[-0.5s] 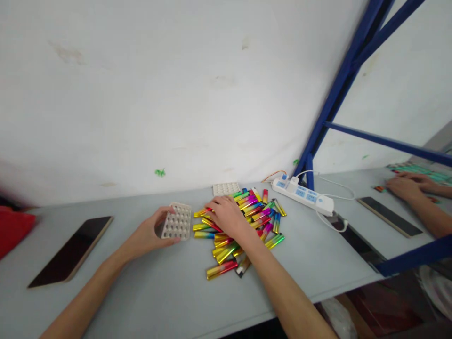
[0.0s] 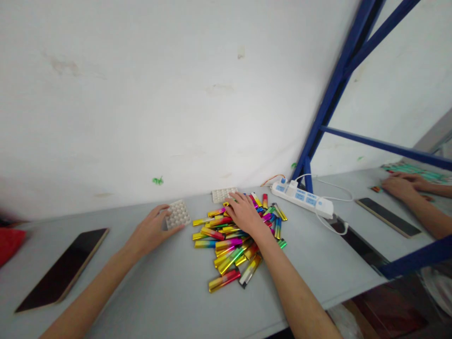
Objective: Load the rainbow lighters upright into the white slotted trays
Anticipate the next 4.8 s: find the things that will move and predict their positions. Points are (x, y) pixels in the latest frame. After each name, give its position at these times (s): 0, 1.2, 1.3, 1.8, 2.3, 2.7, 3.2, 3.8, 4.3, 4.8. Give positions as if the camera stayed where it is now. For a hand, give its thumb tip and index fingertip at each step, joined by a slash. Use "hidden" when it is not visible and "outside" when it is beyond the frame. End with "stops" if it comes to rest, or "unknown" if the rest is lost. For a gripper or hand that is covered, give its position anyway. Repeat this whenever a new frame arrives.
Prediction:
white slotted tray: (177, 215) (197, 199) stops
white slotted tray: (224, 195) (230, 195) (229, 193) (172, 236) (175, 276) (176, 274) (185, 266) (194, 255) (173, 257) (196, 252)
green and gold lighter: hidden hidden hidden hidden (240, 199) (237, 191) (235, 196) (233, 203) (239, 203) (213, 209)
left hand: (182, 222)/(173, 216) (221, 202)/(219, 198) (225, 199)/(224, 192) (158, 251)/(156, 248) (154, 300)/(152, 296) (167, 280)/(167, 244) (178, 279)/(175, 252) (189, 272)/(188, 248) (169, 269)/(166, 250) (195, 268)/(189, 245)
right hand: (225, 207)/(223, 200) (234, 203)/(234, 202) (234, 202)/(235, 201) (235, 202)/(236, 202) (233, 202)/(235, 198) (233, 192)/(233, 193) (227, 192)/(230, 202) (223, 197)/(231, 212) (230, 198)/(234, 211) (208, 210)/(213, 218)

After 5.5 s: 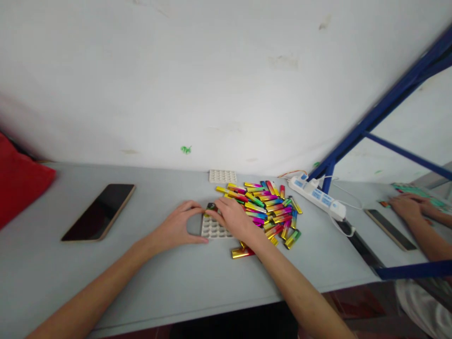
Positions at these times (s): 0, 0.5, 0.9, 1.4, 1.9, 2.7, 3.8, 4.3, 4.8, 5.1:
white slotted tray: (215, 227) (211, 222) (209, 220) (226, 223) (227, 217) (221, 217) stops
red and gold lighter: hidden hidden (245, 189) (251, 184) (244, 186) (226, 197) (210, 207) stops
green and gold lighter: hidden hidden hidden hidden hidden hidden (255, 192) (254, 184) (239, 200) (241, 195)
left hand: (208, 240)/(207, 215) (196, 235)/(188, 221) (194, 233)/(186, 218) (212, 235)/(205, 219) (214, 228)/(204, 217) (215, 231)/(205, 217) (212, 231)/(202, 216) stops
right hand: (202, 213)/(211, 214) (240, 196)/(239, 194) (240, 195)/(239, 193) (244, 183)/(246, 190) (238, 182)/(236, 193) (224, 195)/(227, 204) (250, 195)/(251, 196) (251, 182)/(249, 187) (239, 187)/(233, 195) (232, 189)/(238, 206)

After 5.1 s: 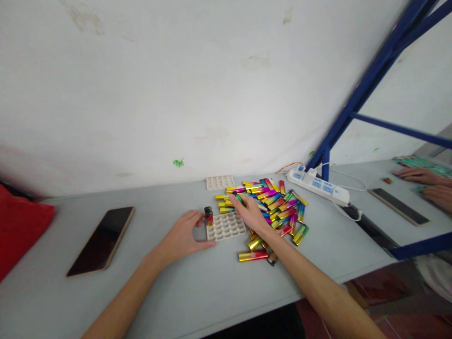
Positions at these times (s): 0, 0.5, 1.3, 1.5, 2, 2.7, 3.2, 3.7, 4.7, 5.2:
white slotted tray: (226, 227) (226, 226) (219, 234) (218, 233) (228, 226) (227, 225) (226, 226) (226, 226) (224, 230) (221, 234)
green and gold lighter: (239, 200) (238, 202) (216, 223) (212, 223) stops
red and gold lighter: (253, 256) (253, 256) (253, 256) (253, 256) (254, 256) (230, 194) (232, 199) (231, 205) (219, 221) (212, 228)
right hand: (229, 195)/(238, 211) (228, 200)/(233, 209) (213, 227)/(219, 229) (208, 229)/(216, 228) (260, 252)/(255, 245) (231, 196)/(229, 195) (232, 188)/(226, 192) (227, 194)/(234, 210) (213, 217)/(219, 222) (207, 232)/(213, 228)

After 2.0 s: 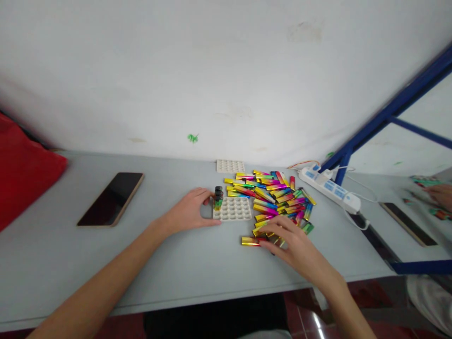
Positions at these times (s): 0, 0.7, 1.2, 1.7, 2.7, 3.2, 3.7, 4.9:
white slotted tray: (233, 209) (232, 208) (230, 209) (230, 209) (228, 213) (225, 216) (234, 208) (232, 210)
red and gold lighter: (254, 242) (245, 176) (246, 183) (242, 189) (229, 201) (219, 207) stops
silver and gold lighter: (283, 242) (283, 242) (283, 242) (283, 242) (283, 242) (283, 242) (283, 242) (250, 185)
right hand: (262, 239)/(258, 232) (247, 178)/(242, 178) (247, 171)/(238, 175) (237, 177)/(242, 195) (222, 197)/(226, 203) (213, 210)/(218, 208) (278, 214)/(273, 213) (244, 179)/(248, 196)

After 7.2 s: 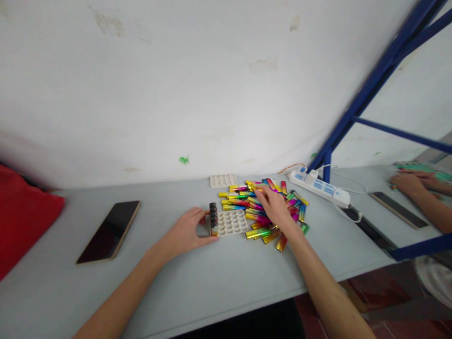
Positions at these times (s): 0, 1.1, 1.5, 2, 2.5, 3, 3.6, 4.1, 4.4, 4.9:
gold metallic lighter: (256, 190) (234, 195) (233, 191) (224, 203) stops
blue and gold lighter: hidden hidden hidden hidden hidden (258, 197) (252, 187) (243, 196) (243, 198) (225, 214)
right hand: (256, 191)/(253, 191) (224, 198)/(237, 211) (225, 197)/(228, 206) (217, 210)/(223, 215) (228, 207)/(228, 202) (254, 203)/(254, 200) (245, 188)/(251, 195) (234, 190)/(241, 205) (234, 195)/(240, 206) (220, 211)/(227, 218)

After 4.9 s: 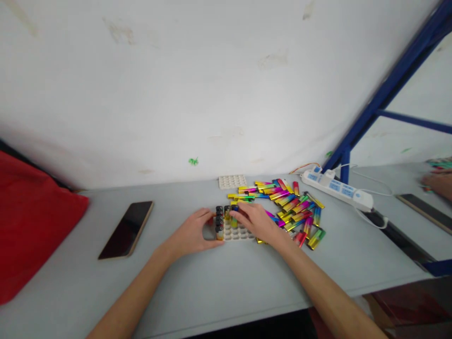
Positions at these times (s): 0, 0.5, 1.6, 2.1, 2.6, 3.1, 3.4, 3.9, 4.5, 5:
magenta and gold lighter: hidden hidden (267, 188) (248, 199) (248, 208) (246, 203) (239, 205) (231, 220) (227, 222) (227, 222)
right hand: (229, 212)/(237, 219) (224, 224)/(234, 222) (267, 179)/(271, 189) (243, 196)/(243, 195) (242, 189)/(250, 213) (237, 201)/(247, 216) (234, 203)/(238, 214) (225, 223)/(234, 227) (268, 199)/(258, 193) (258, 189)/(257, 188)

